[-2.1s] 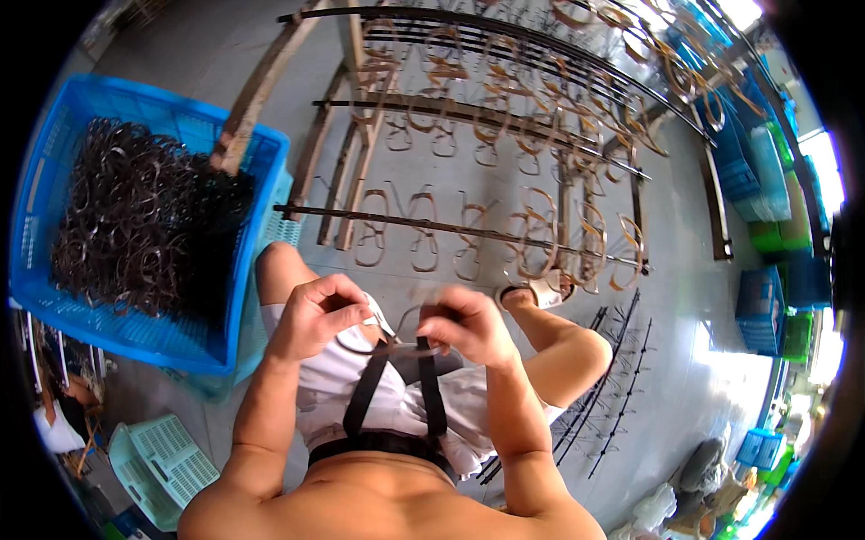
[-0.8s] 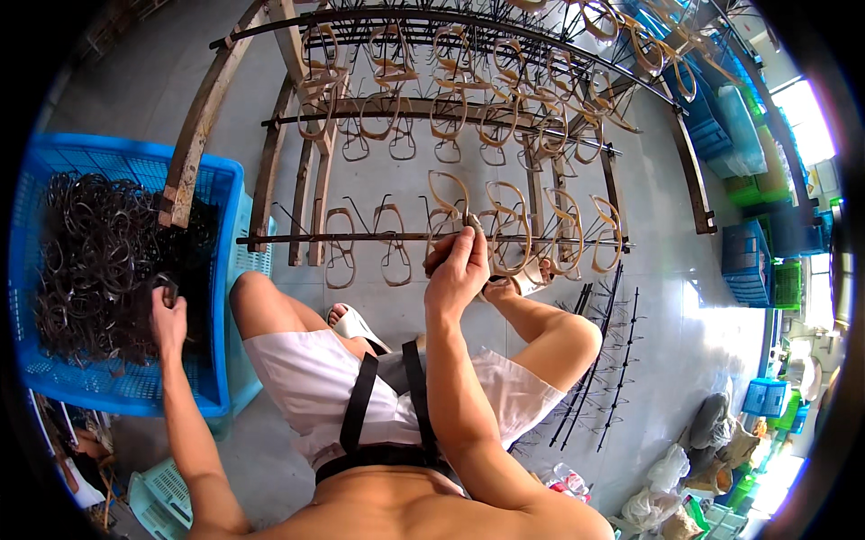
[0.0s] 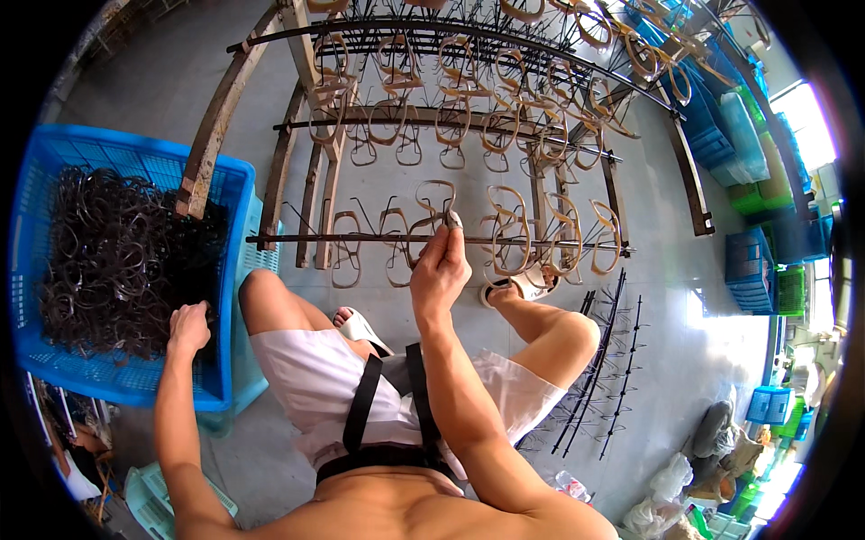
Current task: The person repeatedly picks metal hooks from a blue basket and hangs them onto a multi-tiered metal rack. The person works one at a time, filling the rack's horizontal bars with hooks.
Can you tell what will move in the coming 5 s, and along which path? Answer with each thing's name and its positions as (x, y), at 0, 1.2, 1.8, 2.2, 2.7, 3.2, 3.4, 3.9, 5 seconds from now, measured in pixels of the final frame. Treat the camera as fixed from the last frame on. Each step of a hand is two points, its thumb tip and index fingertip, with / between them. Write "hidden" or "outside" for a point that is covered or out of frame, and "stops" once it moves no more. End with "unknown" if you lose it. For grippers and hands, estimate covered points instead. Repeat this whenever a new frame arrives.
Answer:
brown eyeglass frame: hidden (188, 327) (143, 335) (188, 289) (402, 216) (383, 220) (386, 219) (385, 221) (360, 223)
brown eyeglass frame: hidden (191, 347) (140, 360) (103, 323) (167, 311) (194, 320) (196, 321) (203, 318) (211, 314)
left hand: (198, 323)/(205, 310) (161, 318)/(167, 310) (104, 339)/(105, 331) (94, 330)/(81, 307) (144, 306)/(142, 295) (155, 317)/(155, 299) (155, 317)/(158, 297) (161, 315)/(164, 295) (169, 311)/(171, 290)
right hand: (442, 230)/(435, 237) (219, 338)/(208, 286) (168, 320)/(170, 313) (197, 286)/(202, 281) (415, 224)/(416, 219) (405, 218)/(391, 231) (409, 219)/(397, 228) (408, 222)/(395, 227) (373, 233)/(364, 244)

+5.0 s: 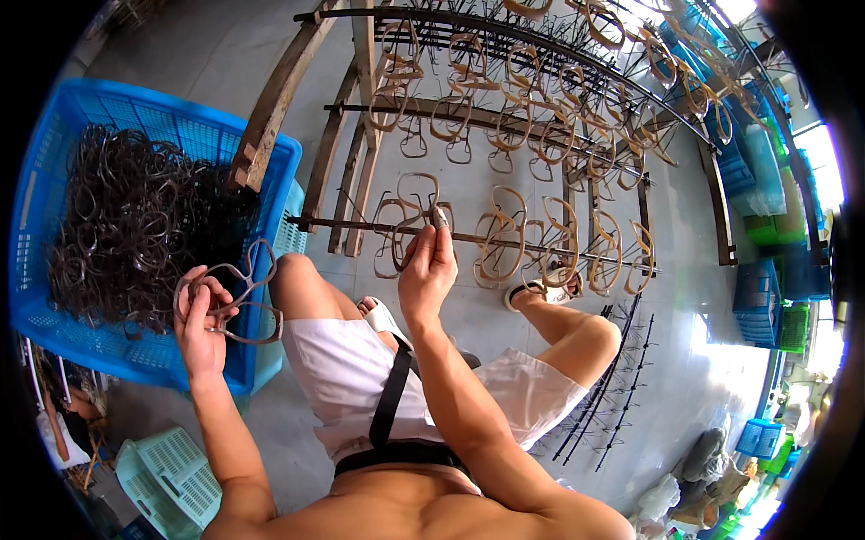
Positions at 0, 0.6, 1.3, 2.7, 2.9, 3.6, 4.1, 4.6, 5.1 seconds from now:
black metal rod with wire hooks: (473, 239) (473, 239) (473, 239) (473, 239) (473, 239) (473, 239) (506, 242) (520, 293) (476, 236)
brown eyeglass frame: (419, 216) (458, 224) stops
brown eyeglass frame: (247, 293) (299, 319) (332, 237) (381, 211) (370, 208) (370, 211) (417, 215) stops
left hand: (200, 286)/(203, 263) (234, 293)/(250, 280) (314, 312)/(309, 299) (345, 227)/(339, 206) (341, 229)/(338, 210) (330, 220)/(331, 206) (316, 228)/(318, 206) (340, 281)/(346, 260) (353, 197)/(350, 188)
right hand: (430, 227)/(418, 237) (417, 244)/(450, 221) (333, 287)/(337, 257) (377, 227)/(385, 211) (363, 228)/(371, 208) (365, 228)/(371, 218) (634, 300)/(649, 288) (662, 320)/(662, 310) (578, 289)/(580, 287)

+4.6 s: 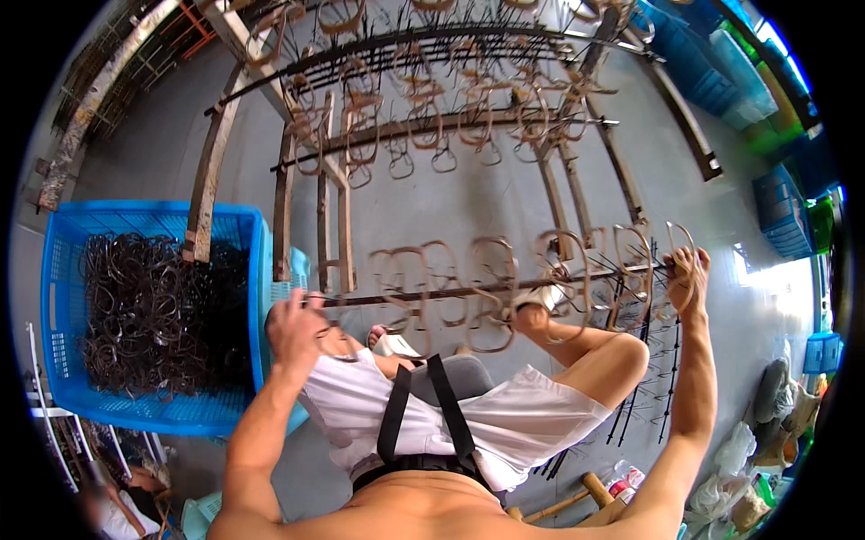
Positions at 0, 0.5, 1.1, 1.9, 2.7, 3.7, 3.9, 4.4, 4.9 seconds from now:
black metal rod with wire hooks: (493, 286) (450, 246) (443, 222) (450, 189) (444, 177) stops
black metal rod with wire hooks: hidden hidden hidden hidden (589, 375) (591, 369) (593, 369) (590, 377) (611, 373)
left hand: (317, 320)/(317, 301) (332, 240)/(327, 232) (327, 228)/(323, 218) (369, 277)/(366, 264) (291, 441)/(287, 441) (426, 375)/(420, 375) (424, 377)/(419, 377) (406, 445)/(401, 444) (314, 464)/(310, 461)
right hand: (672, 266)/(669, 256) (579, 262)/(580, 258) (573, 230)/(577, 231) (550, 172)/(553, 170) (565, 459)/(571, 460) (551, 453)/(567, 453) (550, 453)/(565, 454) (562, 445)/(571, 453) (571, 467)/(573, 469)

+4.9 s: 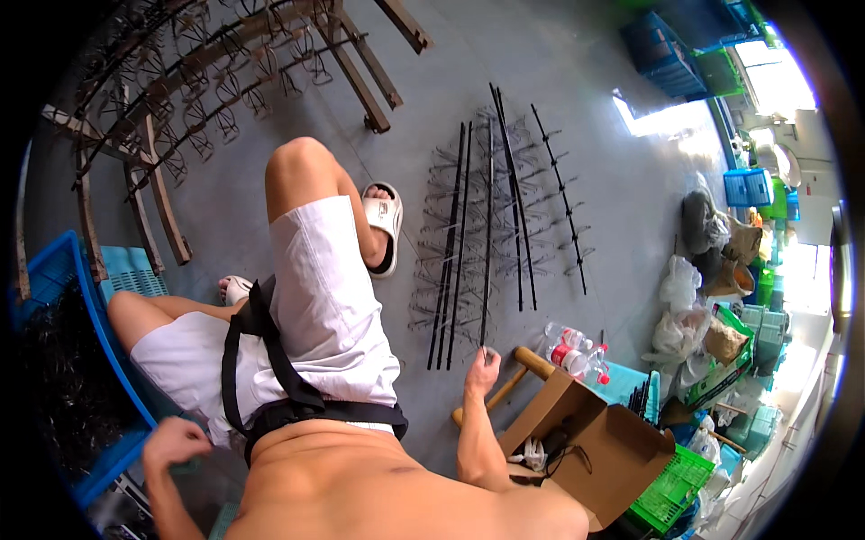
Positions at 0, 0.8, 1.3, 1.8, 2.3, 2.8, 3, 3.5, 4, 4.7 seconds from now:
black metal rod with wire hooks: (488, 236) (290, 168) (240, 161) (266, 150) stops
brown eyeglass frame: hidden hidden hidden (160, 336) (151, 289) (312, 130) (441, 52) (412, 40) (375, 37) (367, 38)
left hand: (204, 449)/(203, 448) (107, 186)/(137, 151) (124, 237)/(133, 235) (132, 330)/(143, 343) (113, 262)/(122, 275) (115, 360)/(97, 359) (136, 364)/(135, 367) (104, 365)/(108, 359) (88, 328)/(95, 335) (101, 311)/(99, 323)
right hand: (484, 352)/(490, 353) (645, 288)/(648, 263) (408, 62)/(410, 53) (385, 71)/(387, 58) (199, 266)/(196, 235) (358, 126)/(351, 140) (465, 77)/(451, 61) (444, 60)/(436, 56) (406, 51)/(396, 46) (399, 48)/(389, 45)

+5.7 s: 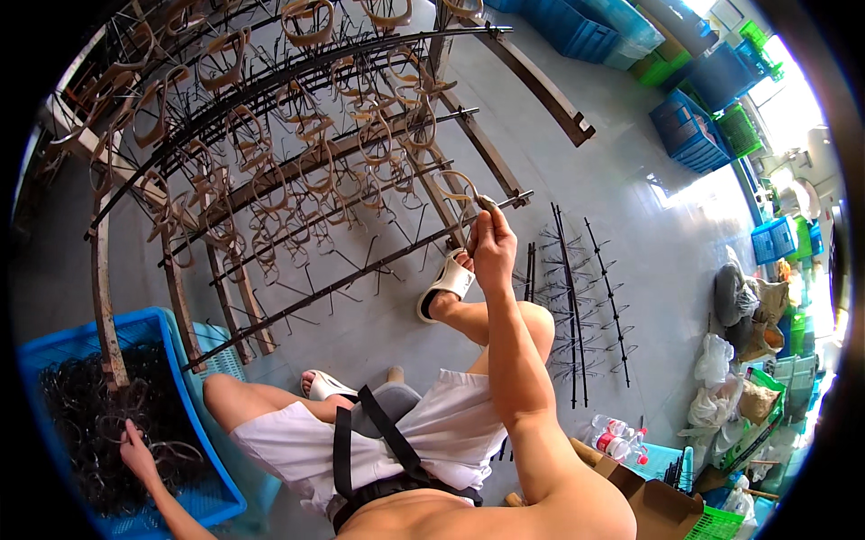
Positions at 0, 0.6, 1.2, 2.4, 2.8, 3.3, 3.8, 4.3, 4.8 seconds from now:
brown eyeglass frame: hidden hidden (347, 399) (423, 222) (419, 225) (414, 233) (413, 229) (422, 230) (422, 230)
brown eyeglass frame: hidden hidden hidden (336, 392) (328, 377) (318, 363) (318, 363) (324, 343) (377, 256)
brown eyeglass frame: hidden hidden hidden (367, 429) (376, 427) (369, 428) (371, 429) (375, 431) (357, 378)
left hand: (123, 421)/(135, 434) (201, 472)/(215, 459) (331, 420)/(331, 395) (340, 402)/(350, 405) (332, 403)/(335, 387) (315, 389)/(322, 373) (314, 387)/(320, 369) (312, 375)/(316, 362) (318, 398)/(310, 381)
right hand: (483, 211)/(475, 205) (485, 202)/(475, 206) (368, 379)/(361, 384) (451, 216)/(438, 221) (445, 225)/(432, 226) (432, 238)/(423, 241) (438, 229)/(427, 237) (371, 352)/(361, 334) (402, 261)/(393, 273)

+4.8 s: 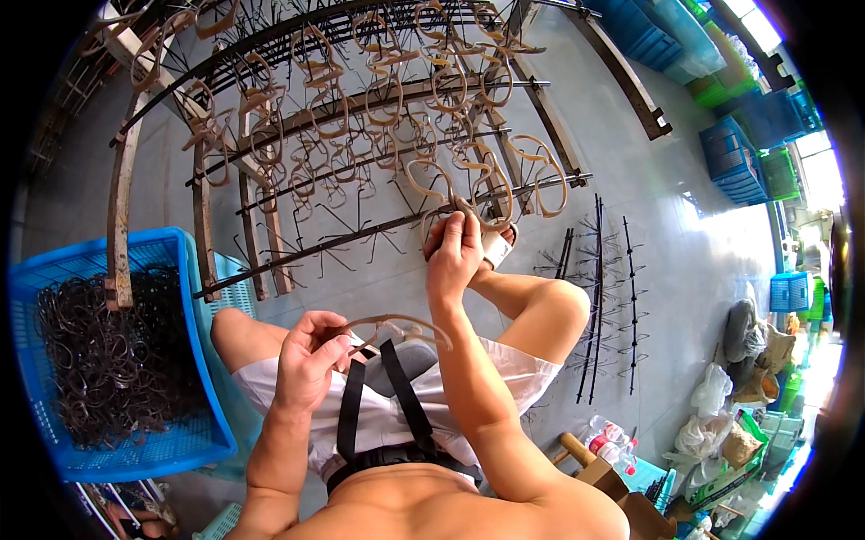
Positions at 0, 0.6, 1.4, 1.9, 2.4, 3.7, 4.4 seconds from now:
brown eyeglass frame: (435, 202) (412, 198) (409, 199) (419, 199) stops
brown eyeglass frame: (392, 328) (360, 359) (361, 373) (343, 356) (333, 370) (427, 232) (479, 250)
left hand: (345, 344)/(340, 324) (328, 362)/(322, 350) (300, 344)/(297, 329) (280, 340)/(271, 328) (323, 361)/(314, 358) (411, 236)/(409, 238) (413, 225)/(413, 220)
right hand: (459, 213)/(447, 224) (432, 212)/(426, 198) (424, 210)/(418, 217) (425, 267)/(437, 243) (421, 293)/(424, 270) (442, 249)/(439, 237) (489, 273)/(475, 260)

